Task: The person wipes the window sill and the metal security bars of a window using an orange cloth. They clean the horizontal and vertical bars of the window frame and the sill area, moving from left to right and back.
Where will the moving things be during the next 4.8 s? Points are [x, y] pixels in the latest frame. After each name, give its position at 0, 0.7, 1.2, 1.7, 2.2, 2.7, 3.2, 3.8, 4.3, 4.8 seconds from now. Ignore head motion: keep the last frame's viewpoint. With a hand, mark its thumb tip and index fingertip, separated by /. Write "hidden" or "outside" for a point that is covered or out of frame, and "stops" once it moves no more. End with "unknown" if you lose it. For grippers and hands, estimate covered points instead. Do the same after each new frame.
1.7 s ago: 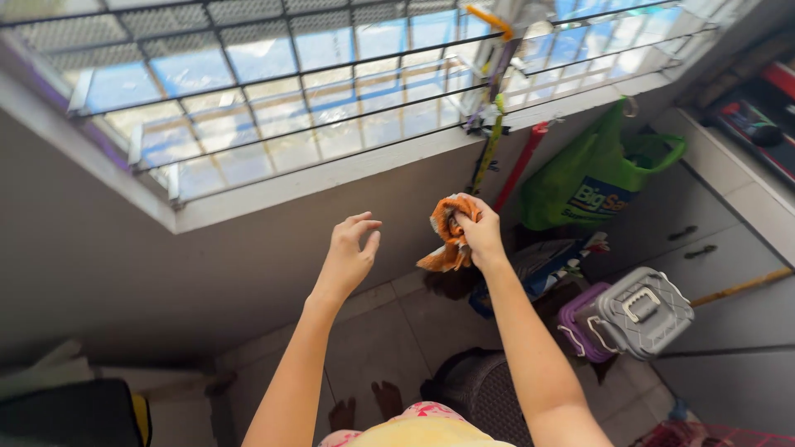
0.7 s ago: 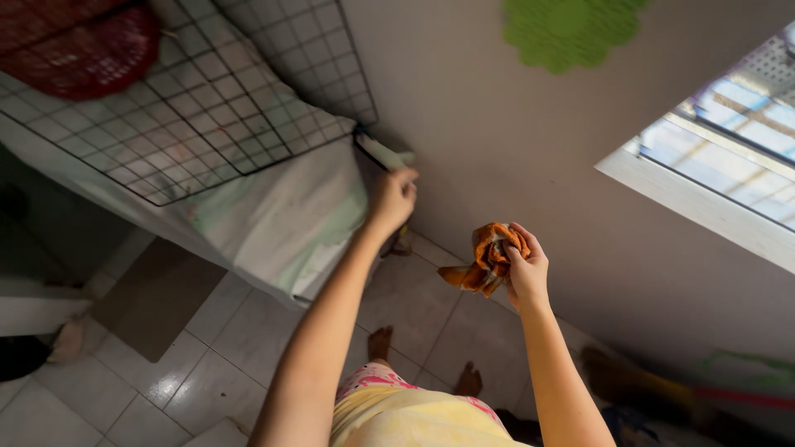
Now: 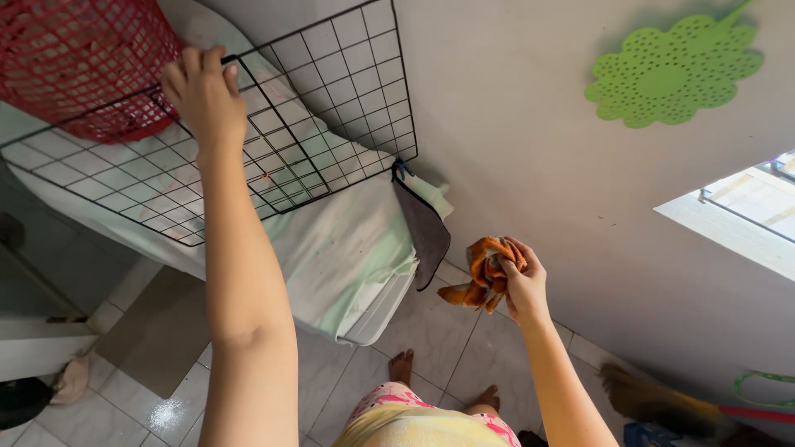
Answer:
orange and white cloth: [488, 272] [512, 292] outside outside outside outside outside outside outside outside
black wire grid panel: [248, 139] [364, 181] [667, 329] [782, 438] outside outside outside outside outside outside
left hand: [231, 72]/[223, 62] [371, 97]/[373, 94] [761, 298]/[746, 288] outside outside outside outside outside outside outside
right hand: [504, 254]/[504, 239] [531, 278]/[533, 260] outside outside outside outside outside outside outside outside

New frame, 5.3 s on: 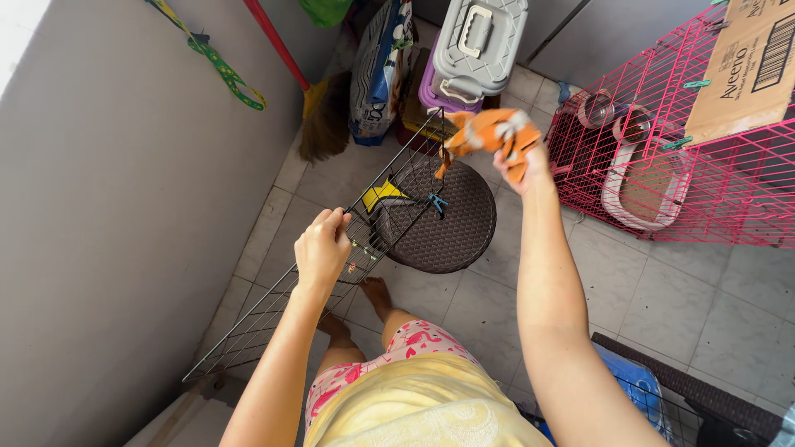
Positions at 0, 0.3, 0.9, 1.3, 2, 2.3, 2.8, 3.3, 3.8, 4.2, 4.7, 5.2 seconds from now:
orange and white cloth: [494, 137] [468, 128] [440, 137] [448, 166] [425, 142] [402, 168] [376, 186] [378, 195] [393, 175] [448, 192] [439, 158] [453, 173]
black wire grid panel: [344, 251] [345, 252] [351, 246] [348, 252] [347, 249] [348, 251] [348, 251] [346, 247] [348, 246] [345, 245] [349, 233] [342, 229]
right hand: [520, 126]/[507, 126] [501, 105]/[490, 102] [449, 134]/[441, 126] [459, 153]/[457, 147] [428, 132]/[433, 123] [391, 166]/[392, 161] [369, 189]/[373, 172] [379, 202]/[384, 186] [395, 183]/[398, 163] [473, 152]/[481, 139] [442, 156]/[442, 146] [451, 185]/[446, 173]

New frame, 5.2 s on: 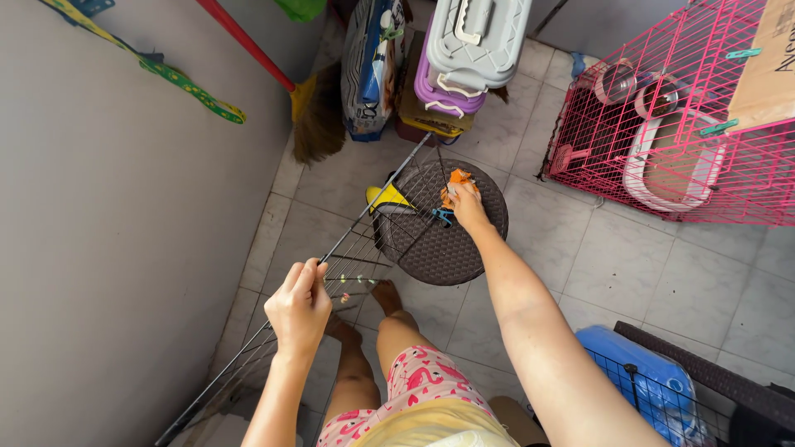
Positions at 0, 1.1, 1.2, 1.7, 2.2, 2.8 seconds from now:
orange and white cloth: [456, 186] outside hidden hidden hidden hidden
black wire grid panel: [332, 276] outside outside outside outside outside
left hand: [321, 265]/[317, 265] outside outside unknown
right hand: [455, 197]/[449, 184] [143, 318]/[138, 281] [85, 317]/[59, 292] outside outside outside

